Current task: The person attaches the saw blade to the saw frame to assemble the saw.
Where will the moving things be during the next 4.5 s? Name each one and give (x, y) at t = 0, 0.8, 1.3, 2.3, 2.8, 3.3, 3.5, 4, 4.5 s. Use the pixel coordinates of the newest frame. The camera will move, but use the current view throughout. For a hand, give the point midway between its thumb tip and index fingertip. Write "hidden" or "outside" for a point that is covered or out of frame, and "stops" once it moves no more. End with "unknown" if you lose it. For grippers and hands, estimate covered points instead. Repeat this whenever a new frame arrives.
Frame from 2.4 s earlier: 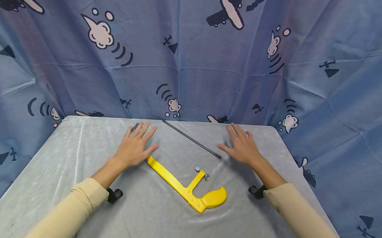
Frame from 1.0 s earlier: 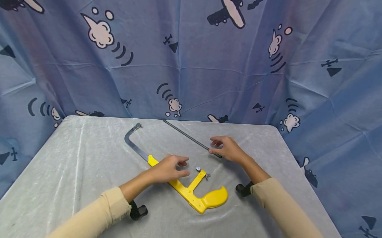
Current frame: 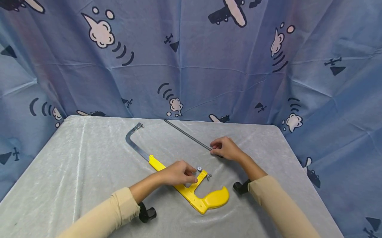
thin metal saw blade: (193, 139) (193, 139) (193, 139) (193, 139) (192, 140) (191, 140) (190, 140) (187, 140) (180, 140)
right hand: (217, 149) (217, 150) (216, 150) (215, 149) (214, 150) (213, 150) (212, 150) (209, 150) (202, 151)

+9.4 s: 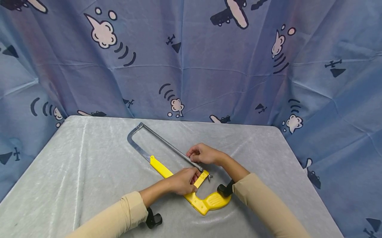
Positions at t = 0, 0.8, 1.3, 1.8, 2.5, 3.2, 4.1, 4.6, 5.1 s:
right hand: (195, 157) (201, 155) (212, 161) (217, 171) (219, 174) (219, 181) (215, 182) stops

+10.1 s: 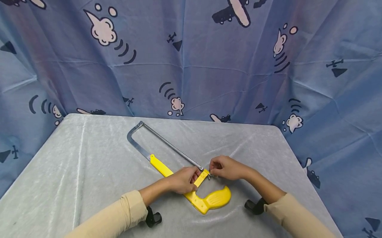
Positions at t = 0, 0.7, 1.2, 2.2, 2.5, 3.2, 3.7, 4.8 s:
right hand: (218, 172) (218, 173) (218, 175) (216, 182) (215, 182) (216, 181) (217, 179) (219, 174)

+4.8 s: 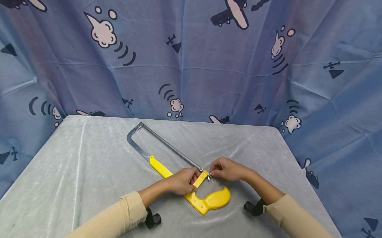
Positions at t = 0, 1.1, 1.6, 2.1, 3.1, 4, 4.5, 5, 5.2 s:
right hand: (218, 175) (219, 177) (216, 182) (215, 182) (216, 178) stops

